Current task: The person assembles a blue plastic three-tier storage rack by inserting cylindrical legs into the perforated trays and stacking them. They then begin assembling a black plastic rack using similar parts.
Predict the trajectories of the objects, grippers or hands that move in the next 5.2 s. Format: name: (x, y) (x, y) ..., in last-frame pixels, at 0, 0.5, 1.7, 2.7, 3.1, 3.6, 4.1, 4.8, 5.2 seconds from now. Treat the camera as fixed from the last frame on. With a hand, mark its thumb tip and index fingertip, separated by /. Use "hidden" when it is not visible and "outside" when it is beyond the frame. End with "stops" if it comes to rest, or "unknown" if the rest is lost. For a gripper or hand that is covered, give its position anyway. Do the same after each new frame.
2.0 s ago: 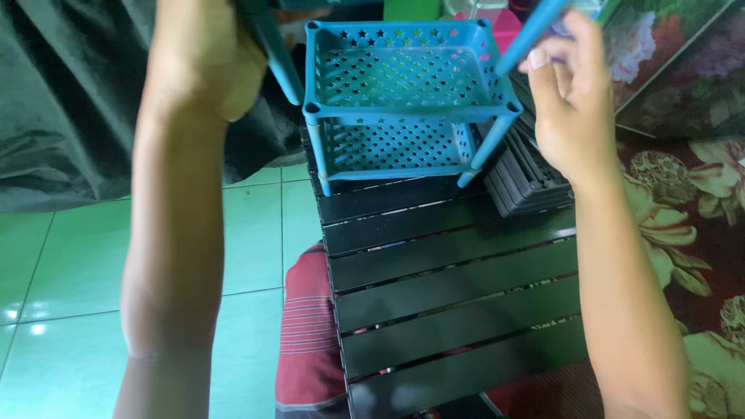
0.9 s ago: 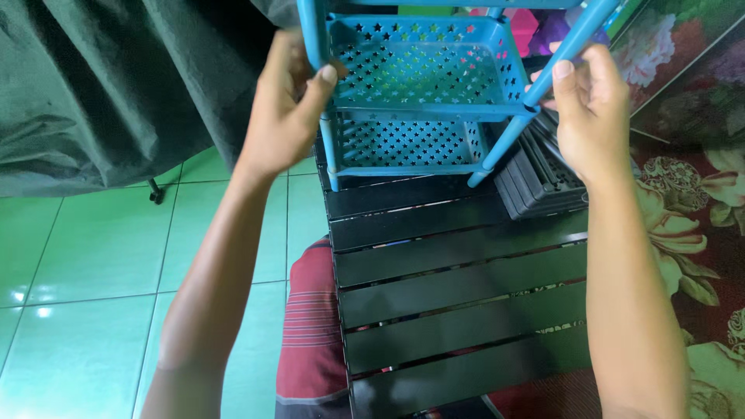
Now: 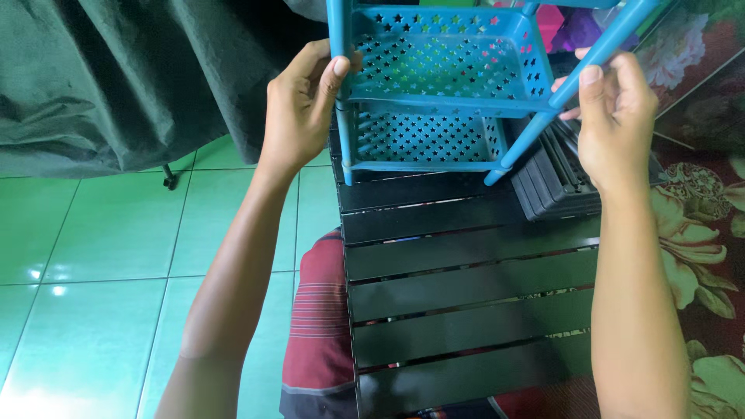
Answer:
blue plastic tiered rack: (440, 87) (441, 86) (442, 86) (419, 100) (421, 97) (452, 105) (437, 101) stops
blue tray with legs: (477, 2) (482, 2) outside (479, 11) (477, 15) (506, 23) (463, 22) (463, 23) (468, 14)
left hand: (347, 62)/(349, 52) (348, 65)/(350, 55) (348, 86)/(352, 72) (312, 64)/(315, 63) (317, 50)/(322, 54) (331, 60)/(329, 58) (533, 184)/(530, 128) (559, 152)/(534, 142) (557, 169)/(528, 140)
right hand: (587, 65)/(577, 59) (593, 70)/(579, 62) (582, 90)/(559, 87) (561, 148)/(573, 119) (557, 97)/(554, 77) (556, 142)/(565, 125) (510, 172)/(533, 156) (498, 183)/(517, 167) (492, 185)/(509, 176)

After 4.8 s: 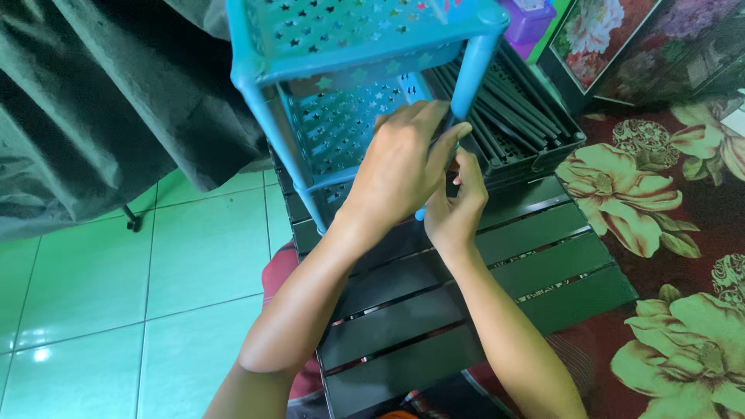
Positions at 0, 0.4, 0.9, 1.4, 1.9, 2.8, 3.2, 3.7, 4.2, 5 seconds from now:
blue plastic tiered rack: (355, 99) (356, 95) (328, 100) (337, 94) (327, 85) (322, 88) (321, 86) (328, 93) (334, 89) (338, 86)
blue tray with legs: (355, 23) (359, 15) (323, 19) (294, 16) (308, 5) (294, 13) (298, 16) (305, 18) (323, 23) (325, 13)
left hand: (465, 130)/(444, 124) (467, 146)/(438, 123) (424, 172)/(392, 157) (323, 171)/(302, 149) (233, 110)/(194, 101) (443, 89)/(430, 77) (445, 91)/(432, 71) (500, 32)/(467, 68) (486, 30)/(471, 71) (208, 78)/(207, 68)
right hand: (430, 167)/(444, 149) (425, 170)/(439, 159) (469, 162)/(448, 147) (435, 86)/(445, 62) (425, 115)/(438, 105) (415, 130)/(426, 115) (419, 130)/(431, 111) (432, 133)/(434, 130) (427, 132)/(433, 125) (464, 86)/(459, 69)

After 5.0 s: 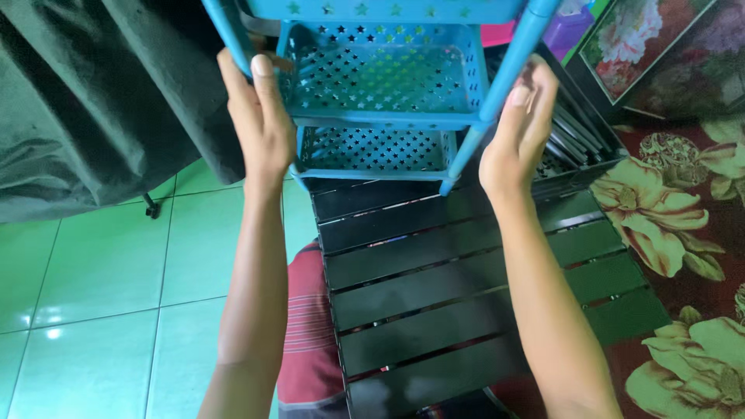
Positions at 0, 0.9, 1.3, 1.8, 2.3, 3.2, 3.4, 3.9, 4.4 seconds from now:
blue plastic tiered rack: (382, 84) (390, 90) (409, 84) (428, 72) (404, 70) (355, 75) (349, 67) (339, 63) (339, 63)
blue tray with legs: (378, 8) (435, 11) outside outside outside stops
left hand: (254, 67)/(252, 56) (251, 9)/(268, 25) (278, 30)/outside (475, 120)/(455, 47) (439, 178)/(386, 121) (324, 145)/(306, 115) (315, 136)/(295, 107) (311, 140)/(268, 115) (448, 204)/(438, 167)
right hand: (516, 94)/(510, 75) (437, 179)/(442, 170) (511, 144)/(510, 130) (581, 46)/outside (528, 63)/(596, 5) (418, 75)/(430, 61) (411, 70)/(420, 58) (407, 87)/(423, 56) (523, 162)/(529, 151)

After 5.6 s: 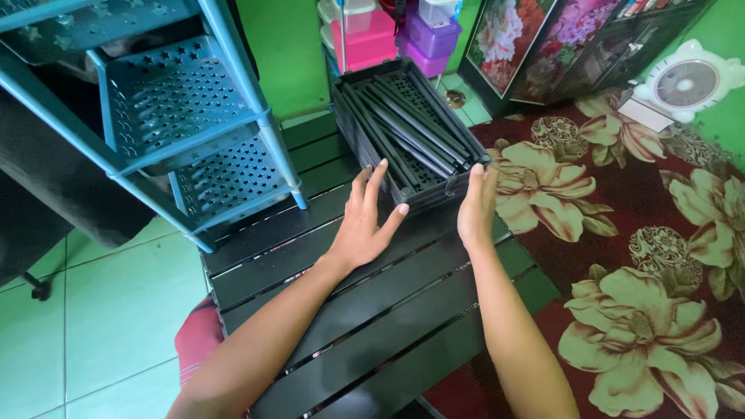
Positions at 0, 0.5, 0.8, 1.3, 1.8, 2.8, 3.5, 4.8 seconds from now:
stack of black trays holding rods: (407, 130) (407, 130) (407, 130) (407, 130) (406, 125) (421, 122) (395, 122) (400, 112)
left hand: (404, 210)/(380, 161) (406, 211)/(386, 163) (409, 214)/(388, 163) (412, 223)/(368, 163) (406, 214)/(364, 163) (395, 204)/(370, 157) (364, 169)/(339, 139) (375, 145)/(353, 122)
right hand: (481, 167)/(475, 167) (477, 165)/(480, 156) (481, 163)/(478, 172) (483, 163)/(472, 164) (490, 164)/(479, 178) (505, 165)/(502, 171) (485, 168)/(478, 184) (486, 213)/(484, 188)

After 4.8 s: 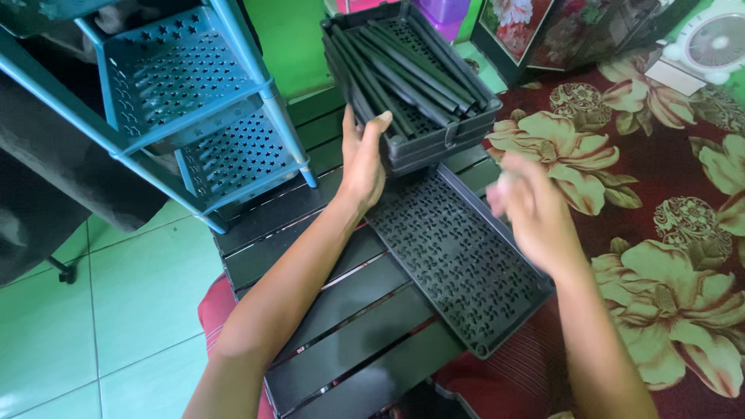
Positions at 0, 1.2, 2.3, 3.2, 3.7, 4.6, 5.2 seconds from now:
black perforated tray: (458, 256) (458, 256) (457, 274) (403, 229) stops
black plastic rod: hidden hidden hidden hidden hidden (410, 95) (482, 133)
left hand: (384, 118)/(360, 96) (397, 125)/(361, 110) (368, 248)/(363, 224) (324, 247)/(302, 222) (315, 264)/(297, 225) (313, 270)/(305, 236) (314, 268)/(309, 243)
right hand: (501, 188)/(499, 162) (469, 128)/(482, 114) (494, 238)/(488, 220) (495, 192)/(498, 190) (493, 199)/(494, 188) (427, 121)/(438, 118) (536, 150)/(525, 154)

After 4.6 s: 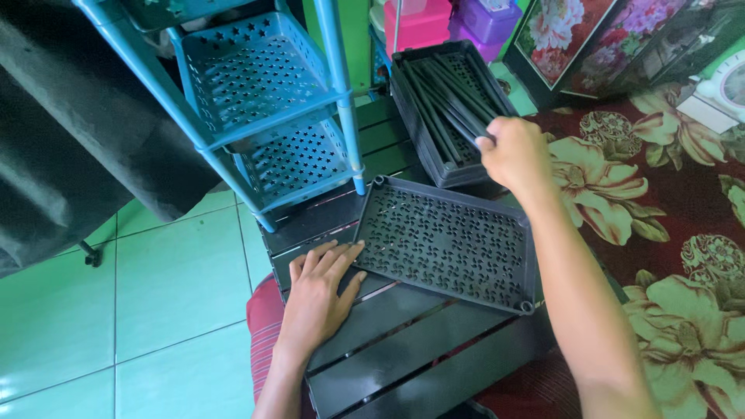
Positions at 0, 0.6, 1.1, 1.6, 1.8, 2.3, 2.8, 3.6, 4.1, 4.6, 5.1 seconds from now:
black perforated tray: (445, 243) (445, 243) (445, 243) (452, 242) (450, 242) (454, 243) (430, 241) (391, 222) (410, 210) stops
black plastic rod: (466, 111) (536, 155) (554, 187) (575, 115) (591, 182) (604, 176) (553, 201) (559, 194) (599, 129) (604, 138) (598, 127)
left hand: (362, 278)/(357, 243) (363, 275)/(360, 250) (375, 284)/(368, 259) (371, 252)/(356, 225) (377, 245)/(360, 218) (372, 249)/(356, 204) (361, 197)/(357, 155) (343, 108)/(406, 134) (394, 92)/(430, 137) (414, 93)/(446, 140) (452, 91)/(467, 115)
right hand: (480, 137)/(491, 135) (593, 176)/(580, 179) (611, 161)/(586, 174) (578, 180)/(573, 168) (540, 196)/(537, 182) (579, 166)/(533, 179) (516, 190)/(490, 186) (523, 179)/(520, 172) (555, 122)/(554, 110) (553, 125)/(550, 117) (549, 118)/(544, 110)

